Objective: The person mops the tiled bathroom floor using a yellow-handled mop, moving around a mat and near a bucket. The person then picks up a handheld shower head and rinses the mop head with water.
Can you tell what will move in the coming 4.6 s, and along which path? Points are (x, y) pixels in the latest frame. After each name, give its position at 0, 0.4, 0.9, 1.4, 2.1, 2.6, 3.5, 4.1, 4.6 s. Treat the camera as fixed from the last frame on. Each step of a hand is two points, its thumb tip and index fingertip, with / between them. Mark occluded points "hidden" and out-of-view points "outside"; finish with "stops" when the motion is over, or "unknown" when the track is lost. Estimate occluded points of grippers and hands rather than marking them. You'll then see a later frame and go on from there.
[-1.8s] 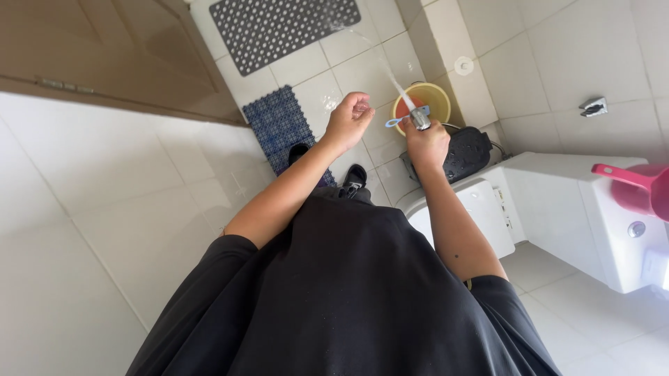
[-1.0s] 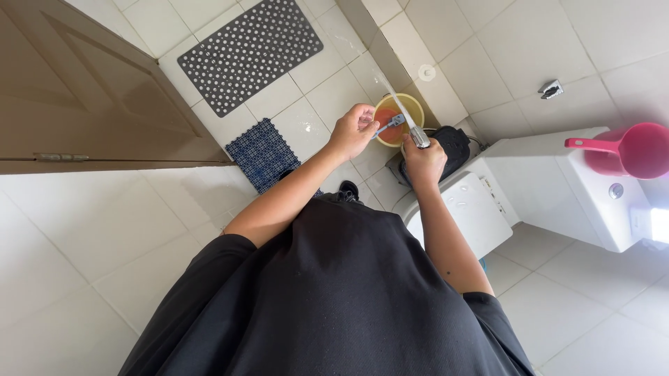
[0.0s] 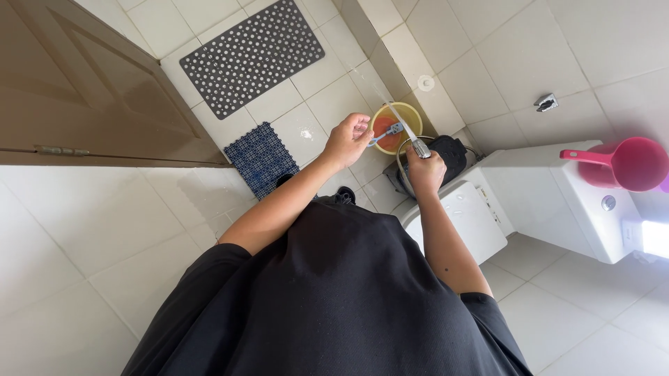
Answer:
chrome handheld sprayer: (421, 149) (433, 132) (437, 117) (418, 126) (385, 145) (388, 138) (388, 134) (371, 132) (356, 130)
left hand: (372, 132)/(368, 119) (373, 130)/(368, 117) (377, 131)/(373, 119) (378, 132)/(373, 119) (365, 135)/(359, 123) (355, 135)/(349, 123) (357, 136)/(351, 124) (349, 136)/(342, 124) (344, 135)/(334, 127)
right hand: (409, 147)/(420, 157) (418, 129)/(430, 138) (421, 113)/(433, 127) (403, 123)/(415, 132) (371, 146)/(387, 149) (371, 139)/(387, 147) (372, 134)/(388, 138) (355, 134)/(368, 134) (341, 137)/(354, 131)

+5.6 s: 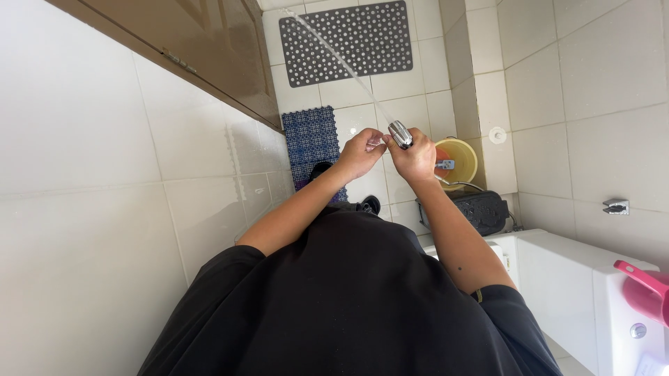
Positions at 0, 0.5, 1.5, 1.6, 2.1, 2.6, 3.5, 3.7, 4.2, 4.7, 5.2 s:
chrome handheld sprayer: (400, 135) (410, 134) (412, 136) (413, 137) (420, 137) (424, 131) (440, 130) (442, 127) (461, 118) stops
left hand: (386, 146)/(381, 138) (391, 146)/(386, 137) (399, 144)/(398, 138) (402, 144)/(403, 137) (409, 142)/(408, 137) (409, 140)/(408, 135) (412, 140)/(411, 135) (414, 141)/(412, 134) (411, 141)/(410, 134) (410, 142)/(409, 135) (406, 145)/(406, 139)
right hand: (384, 138)/(401, 142) (392, 135)/(409, 140) (393, 137)/(412, 137) (395, 137)/(414, 136) (398, 137)/(420, 136) (399, 133)/(422, 130) (416, 126)/(438, 128) (418, 123)/(440, 127) (438, 110)/(457, 124) stops

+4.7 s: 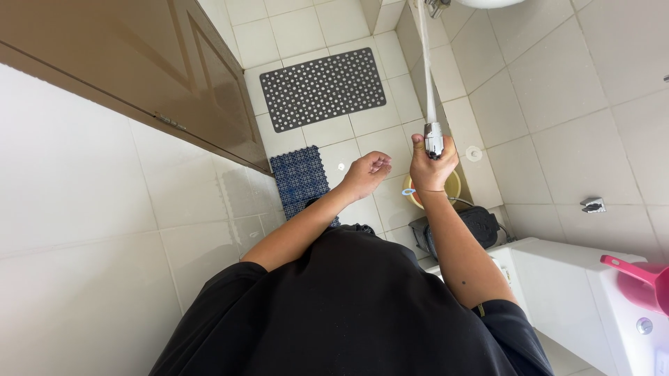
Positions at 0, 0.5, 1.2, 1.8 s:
right hand: (414, 134)/(430, 145) (411, 133)/(429, 143) (411, 133)/(430, 140) (399, 139)/(422, 142)

